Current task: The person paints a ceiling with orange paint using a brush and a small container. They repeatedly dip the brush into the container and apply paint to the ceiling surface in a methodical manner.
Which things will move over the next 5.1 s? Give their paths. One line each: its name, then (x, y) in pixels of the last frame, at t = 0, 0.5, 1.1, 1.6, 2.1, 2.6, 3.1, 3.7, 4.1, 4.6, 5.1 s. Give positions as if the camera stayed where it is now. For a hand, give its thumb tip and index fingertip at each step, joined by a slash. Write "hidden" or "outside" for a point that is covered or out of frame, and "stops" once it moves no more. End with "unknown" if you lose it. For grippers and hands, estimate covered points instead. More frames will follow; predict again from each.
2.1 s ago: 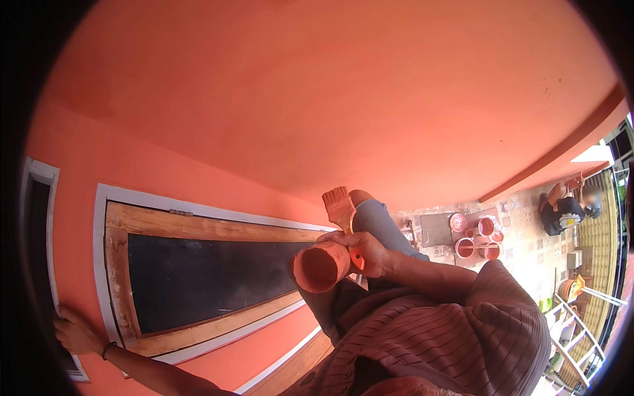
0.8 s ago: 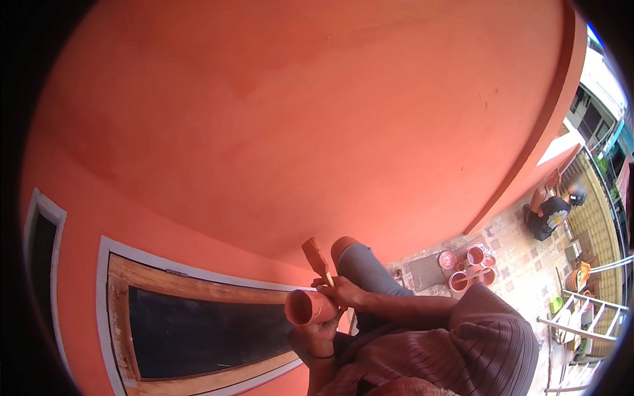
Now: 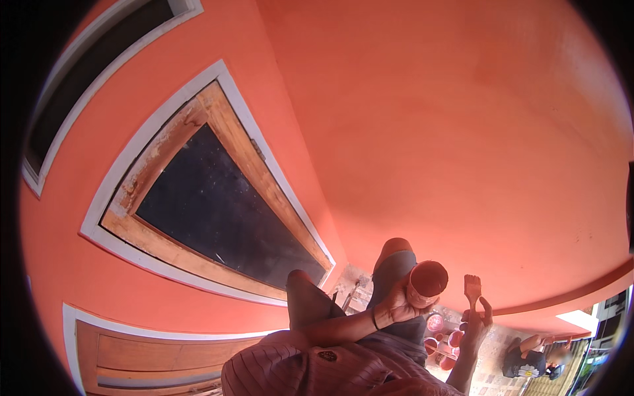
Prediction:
small orange paint cup: (427, 283) (390, 284) (365, 270) (349, 267) (359, 273) stops
paintbrush with orange handle: (473, 299) (485, 255) (417, 242) (387, 244) (361, 261) (350, 262) (366, 254) (359, 271) (356, 270) (360, 269) (358, 264)
left hand: (413, 271)/(432, 273) (371, 269)/(392, 267) (338, 259)/(358, 250) (324, 257)/(343, 246) (330, 260)/(351, 253) (329, 259)/(349, 253) (328, 258)/(347, 251) (330, 260)/(350, 253) (333, 261)/(350, 255) (332, 261)/(345, 256) (332, 260)/(343, 256)
right hand: (473, 309)/(476, 301) (506, 262)/(502, 249) (438, 239)/(448, 221) (399, 243)/(413, 226) (360, 264)/(360, 255) (349, 265)/(348, 257) (370, 250)/(372, 241) (365, 272)/(362, 263) (356, 274)/(352, 267) (362, 270)/(356, 261) (361, 265)/(357, 257)

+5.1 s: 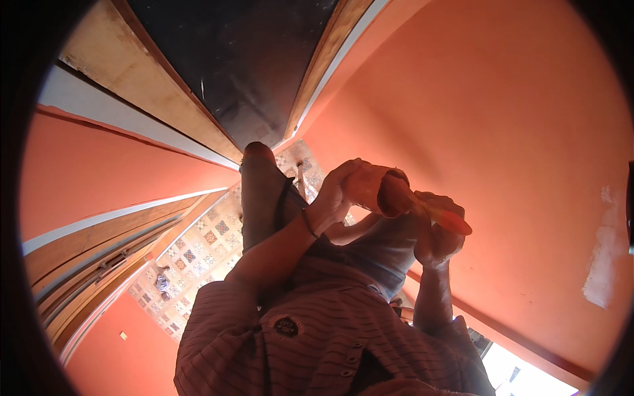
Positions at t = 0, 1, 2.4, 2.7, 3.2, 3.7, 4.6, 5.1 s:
small orange paint cup: (376, 189) (366, 177) (359, 170) (360, 167) (357, 164) (359, 165) (315, 202) (306, 195)
paintbrush with orange handle: (418, 205) (549, 110) (412, 51) (448, 17) hidden hidden (425, 21) hidden
left hand: (354, 160)/(367, 163) (343, 149)/(367, 155) (332, 144)/(354, 146) (335, 142)/(356, 145) (333, 140)/(354, 143) (333, 140)/(355, 142) (289, 176)/(311, 175) (277, 170)/(306, 169)
right hand: (417, 206)/(425, 199) (556, 121)/(560, 116) (407, 56)/(405, 55) (441, 19)/(443, 16) unknown

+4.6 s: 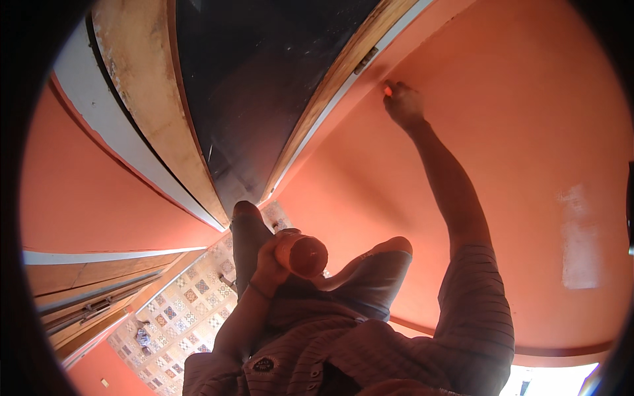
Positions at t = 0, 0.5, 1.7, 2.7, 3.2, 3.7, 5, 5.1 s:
small orange paint cup: (301, 254) (292, 249) (289, 246) stops
paintbrush with orange handle: (386, 87) (553, 21) hidden (439, 90) (382, 127) (549, 56) (427, 129) (470, 105)
left hand: (277, 233)/(295, 231) (266, 227)/(290, 226) stops
right hand: (387, 93)/(387, 88) (544, 15)/(547, 22) (529, 16)/(529, 14) (433, 92)/(432, 89) (380, 130)/(377, 127) (541, 50)/(544, 49) (418, 135)/(415, 132) (463, 110)/(464, 106)

